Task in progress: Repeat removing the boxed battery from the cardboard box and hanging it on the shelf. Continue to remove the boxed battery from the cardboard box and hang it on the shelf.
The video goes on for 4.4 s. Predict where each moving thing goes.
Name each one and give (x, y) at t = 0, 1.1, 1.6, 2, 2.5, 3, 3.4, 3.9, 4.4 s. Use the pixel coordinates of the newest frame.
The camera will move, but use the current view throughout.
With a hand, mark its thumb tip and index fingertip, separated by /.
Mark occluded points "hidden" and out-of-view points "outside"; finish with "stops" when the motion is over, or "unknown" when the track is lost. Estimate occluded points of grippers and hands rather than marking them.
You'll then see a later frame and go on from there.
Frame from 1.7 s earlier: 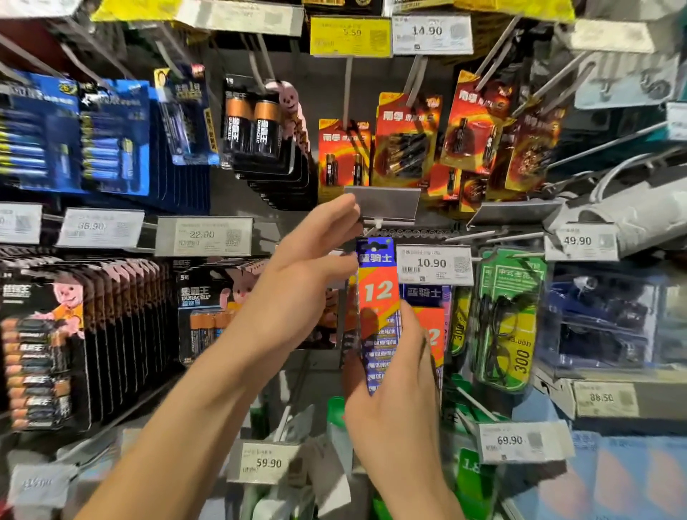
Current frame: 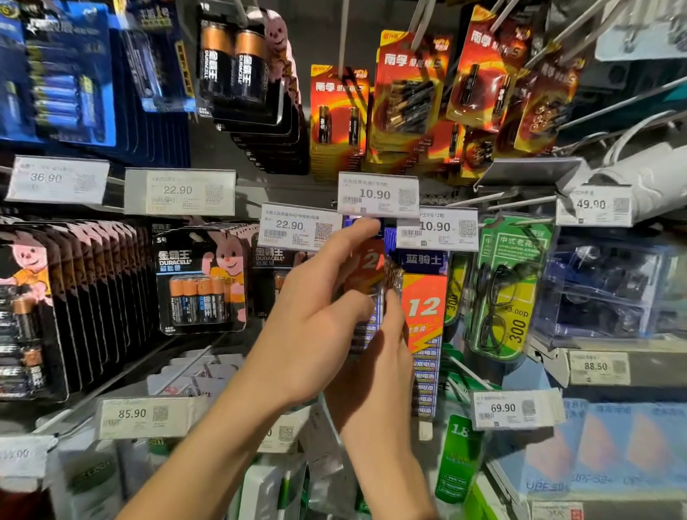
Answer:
blue and orange 12-battery pack: (368, 284) (366, 256) (379, 288) hidden hidden hidden hidden hidden hidden
left hand: (360, 306)/(380, 223) (362, 280)/(370, 230) (337, 444)/(363, 357) outside unknown

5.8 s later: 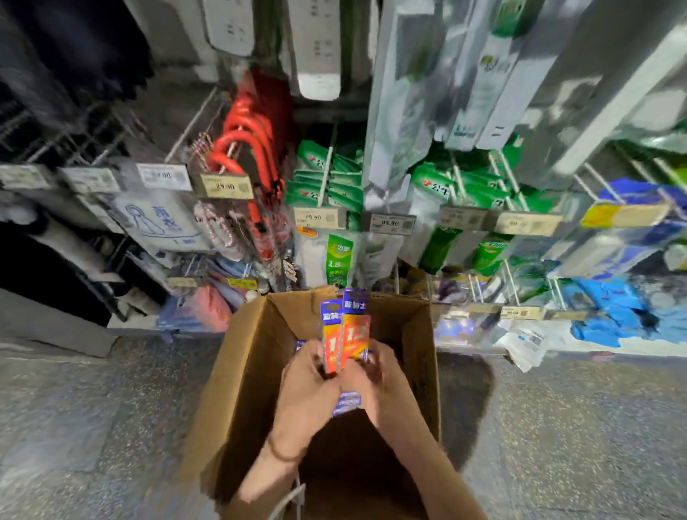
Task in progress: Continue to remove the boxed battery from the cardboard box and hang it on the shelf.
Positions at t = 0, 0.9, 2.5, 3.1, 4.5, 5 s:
blue and orange 12-battery pack: (355, 343) outside hidden hidden hidden hidden
blue and orange 12-battery pack: (333, 348) outside hidden hidden hidden hidden
left hand: (352, 374)/(344, 362) outside unknown
right hand: (341, 364)/(352, 344) outside unknown

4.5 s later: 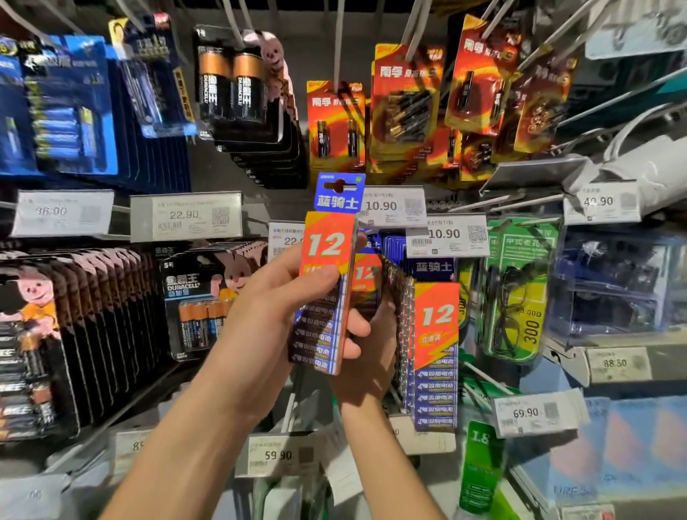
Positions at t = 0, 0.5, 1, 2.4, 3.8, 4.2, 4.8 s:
blue and orange 12-battery pack: (325, 274) (327, 333) (410, 346) (380, 294) hidden hidden (366, 267)
white 10.90 price tag holder: (389, 207) (389, 207) (389, 207) (386, 171) (384, 202) stops
left hand: (343, 275)/(357, 261) (350, 314)/(348, 310) (388, 285)/(386, 268) (267, 121)/(353, 147) unknown

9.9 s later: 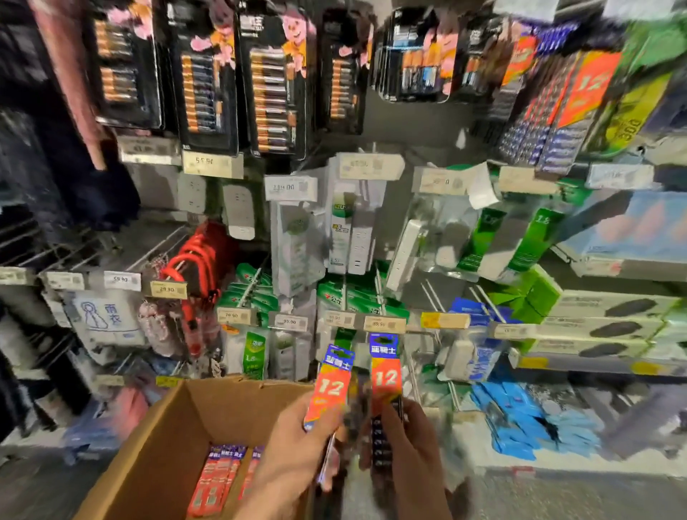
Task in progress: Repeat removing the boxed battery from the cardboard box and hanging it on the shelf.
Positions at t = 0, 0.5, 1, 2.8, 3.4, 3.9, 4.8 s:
blue and orange 12-battery pack: (328, 405) hidden hidden (482, 86) hidden hidden hidden
blue and orange 12-battery pack: (384, 397) hidden hidden hidden (588, 48) (552, 62) hidden

